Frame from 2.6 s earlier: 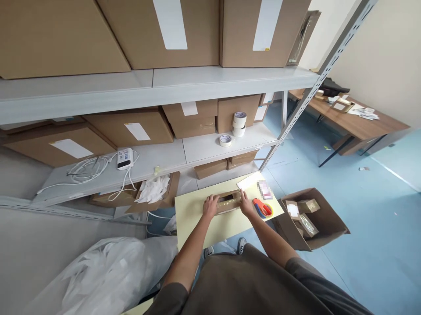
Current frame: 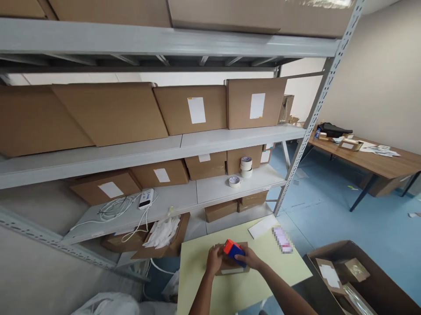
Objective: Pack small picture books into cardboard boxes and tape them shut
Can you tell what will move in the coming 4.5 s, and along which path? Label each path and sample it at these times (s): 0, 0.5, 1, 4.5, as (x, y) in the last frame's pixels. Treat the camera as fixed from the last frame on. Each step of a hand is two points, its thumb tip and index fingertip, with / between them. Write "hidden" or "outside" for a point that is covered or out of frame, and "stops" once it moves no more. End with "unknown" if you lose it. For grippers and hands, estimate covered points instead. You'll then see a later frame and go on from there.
left hand: (226, 252)/(226, 245) (225, 242)/(228, 246) (220, 242)/(222, 246) (215, 246)/(219, 246)

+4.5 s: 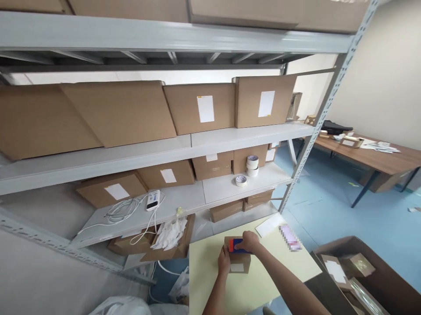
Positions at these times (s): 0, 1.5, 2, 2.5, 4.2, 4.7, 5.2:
small cardboard box: (238, 258) (236, 258) (246, 256) (229, 254) (234, 253) (233, 245) (235, 251)
orange and blue tape dispenser: hidden (238, 256) (280, 252) (245, 245) (284, 260) stops
left hand: (225, 245)/(229, 245) (224, 255)/(222, 253) (235, 249)/(231, 251) (215, 249)/(212, 250) (223, 245)/(224, 247) (226, 248)/(222, 242) (232, 263)/(225, 256)

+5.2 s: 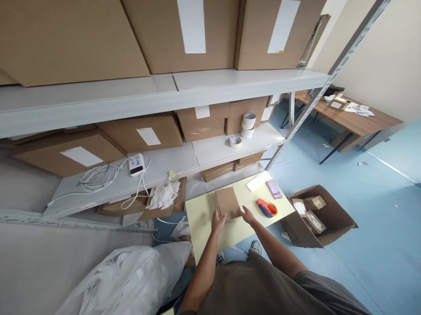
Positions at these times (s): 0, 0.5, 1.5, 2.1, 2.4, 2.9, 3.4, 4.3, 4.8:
white adhesive label: (253, 185) (253, 185) (246, 183) (252, 178) (253, 179) (254, 179) (254, 180) (214, 193) (219, 192)
white label sheet: (264, 178) (264, 178) (254, 182) (257, 181) (258, 179) (257, 180) (264, 176) (245, 186) (245, 186)
left hand: (226, 214)/(219, 209) (250, 182)/(247, 177) (241, 191)/(243, 187) (250, 182)/(248, 176) (258, 178)/(253, 180) (259, 177)/(255, 179) (260, 177)/(256, 175) (215, 198)/(216, 201) (221, 198)/(221, 199)
right hand: (237, 209)/(239, 207) (261, 181)/(262, 178) (255, 183)/(258, 178) (260, 180)/(259, 177) (265, 178)/(263, 172) (265, 174)/(268, 174) (276, 171)/(278, 170) (226, 194)/(226, 195) (231, 198)/(232, 201)

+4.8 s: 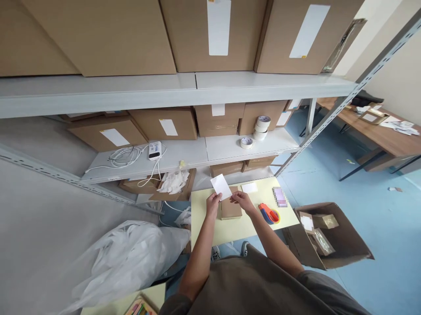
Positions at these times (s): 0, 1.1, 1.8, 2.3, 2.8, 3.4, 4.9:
small cardboard box: (230, 207) (230, 207) (230, 207) (230, 207) (230, 207) (230, 207) (217, 201)
white adhesive label: (221, 186) (253, 197) (190, 194) (154, 202) (198, 192) (232, 200) hidden
white label backing paper: hidden hidden (212, 188) (188, 185) hidden hidden hidden
left hand: (222, 193)/(222, 194) (256, 195)/(253, 196) (186, 200)/(188, 200) (159, 210)/(162, 209) (206, 206)/(207, 204) (228, 206)/(225, 207) unknown
right hand: (231, 194)/(232, 197) (254, 196)/(255, 197) (216, 191)/(219, 190) (183, 180)/(186, 182) (203, 199)/(206, 203) (234, 205)/(237, 198) (222, 211)/(222, 210)

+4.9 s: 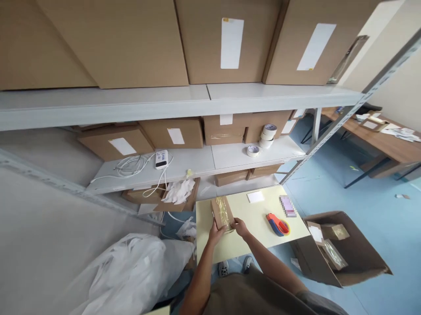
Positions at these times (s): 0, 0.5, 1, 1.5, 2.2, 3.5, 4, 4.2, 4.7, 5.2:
small cardboard box: (222, 213) (245, 197) (307, 217) (353, 242) (351, 255) stops
orange and blue tape dispenser: (278, 225) (278, 225) (278, 225) (278, 225) (278, 225) (278, 225) (278, 221) (278, 221) (277, 216) (281, 205)
right hand: (230, 224)/(229, 222) (256, 212)/(258, 209) (342, 230)/(336, 231) (417, 261)/(412, 264) (389, 230)/(386, 228) (282, 214)/(283, 205) (277, 232)/(276, 223) (274, 230)/(275, 223) (281, 226)/(280, 215) (280, 216)/(284, 210)

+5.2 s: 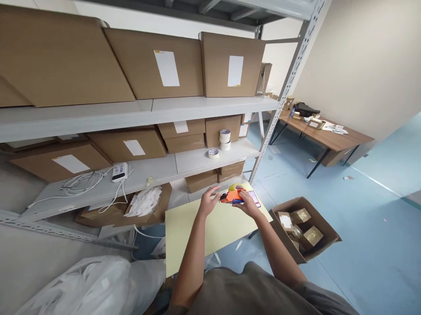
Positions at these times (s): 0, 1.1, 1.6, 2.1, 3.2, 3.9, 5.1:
orange and blue tape dispenser: (234, 195) (214, 175) (198, 164) (200, 161) (204, 162) stops
left hand: (221, 193)/(221, 187) (200, 177)/(187, 170) (185, 189)/(173, 183) (183, 196)/(177, 189) (145, 248)/(136, 240) outside outside
right hand: (232, 204)/(235, 199) (214, 180)/(215, 173) (202, 167)/(199, 163) (200, 168)/(197, 160) (183, 202)/(175, 191) (117, 308)/(102, 295) outside

